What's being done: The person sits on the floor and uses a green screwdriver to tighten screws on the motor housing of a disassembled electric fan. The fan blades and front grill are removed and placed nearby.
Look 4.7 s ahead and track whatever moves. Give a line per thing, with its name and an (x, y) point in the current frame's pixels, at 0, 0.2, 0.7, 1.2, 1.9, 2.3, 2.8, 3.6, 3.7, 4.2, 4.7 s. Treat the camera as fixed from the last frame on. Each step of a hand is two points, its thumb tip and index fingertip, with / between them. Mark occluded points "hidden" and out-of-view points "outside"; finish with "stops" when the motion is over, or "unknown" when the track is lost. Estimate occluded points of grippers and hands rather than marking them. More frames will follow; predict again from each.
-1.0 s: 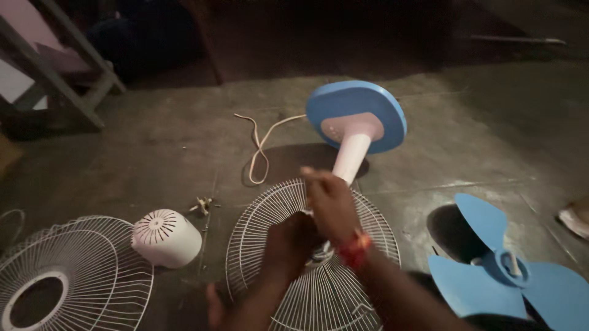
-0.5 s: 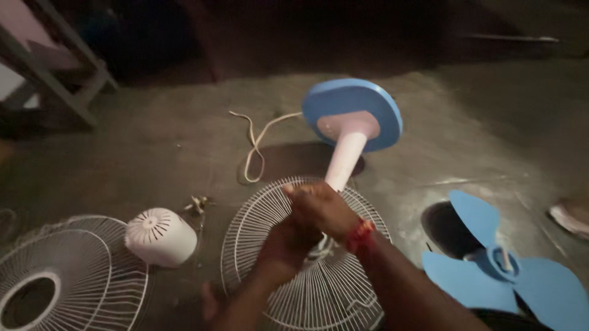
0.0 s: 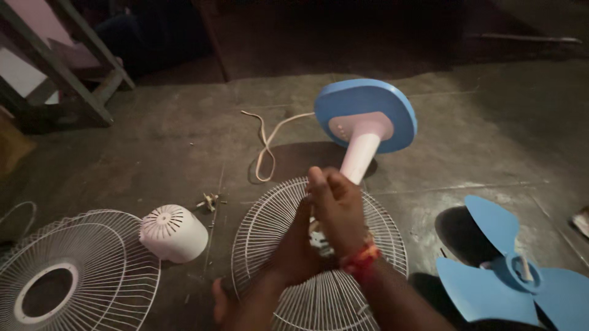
green-handled screwdriver: hidden (313, 198) (323, 200) (333, 202) (327, 214) (357, 200) (393, 188) (364, 216) (368, 208) (394, 207) (395, 212)
fan body with blue base, white neck and motor: (360, 154) (361, 153) (361, 153) (361, 153) (361, 153) (363, 153) (359, 150) (367, 144) (367, 145) (439, 175) (438, 174)
left hand: (343, 258)/(314, 192) (292, 183)/(299, 154) (340, 169)/(363, 159) (314, 173)/(321, 160) (333, 218)/(320, 213) (334, 249)/(306, 207) (320, 251)/(307, 208) (334, 245)/(313, 207) (332, 246)/(314, 207) (328, 258)/(338, 215) (336, 255)/(336, 218)
right hand: (317, 170)/(313, 188) (326, 177)/(327, 162) (371, 162)/(359, 144) (382, 171)/(349, 151) (317, 217)/(326, 202) (353, 208)/(346, 190) (386, 193)/(380, 189) (351, 222)/(355, 221) (356, 211)/(360, 212) (420, 178)/(390, 208) (411, 193)/(394, 219)

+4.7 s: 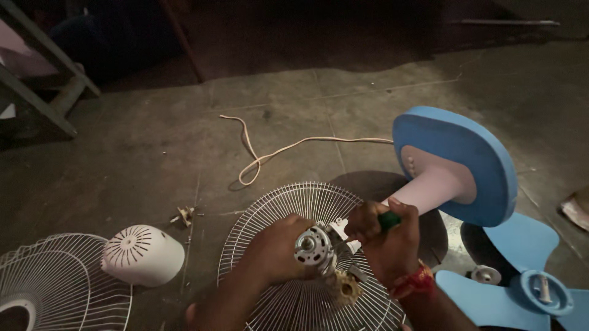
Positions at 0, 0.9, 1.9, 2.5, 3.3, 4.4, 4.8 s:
green-handled screwdriver: (379, 225) hidden (378, 202) (402, 204) (348, 208) (317, 205) (318, 202)
fan body with blue base, white neck and motor: (422, 194) (421, 206) (419, 207) (429, 210) (443, 247) (405, 245) (408, 245)
left hand: (318, 276)/(317, 233) (337, 257)/(334, 213) (326, 258)/(282, 223) (314, 249)/(289, 228) (295, 269)/(293, 231) (301, 264)/(279, 227) (296, 267)/(279, 230)
right hand: (394, 203)/(379, 233) (327, 212)/(335, 201) (391, 175)/(385, 164) (416, 170)/(411, 158) (359, 182)/(354, 184) (321, 166)/(329, 193) (320, 168)/(327, 196)

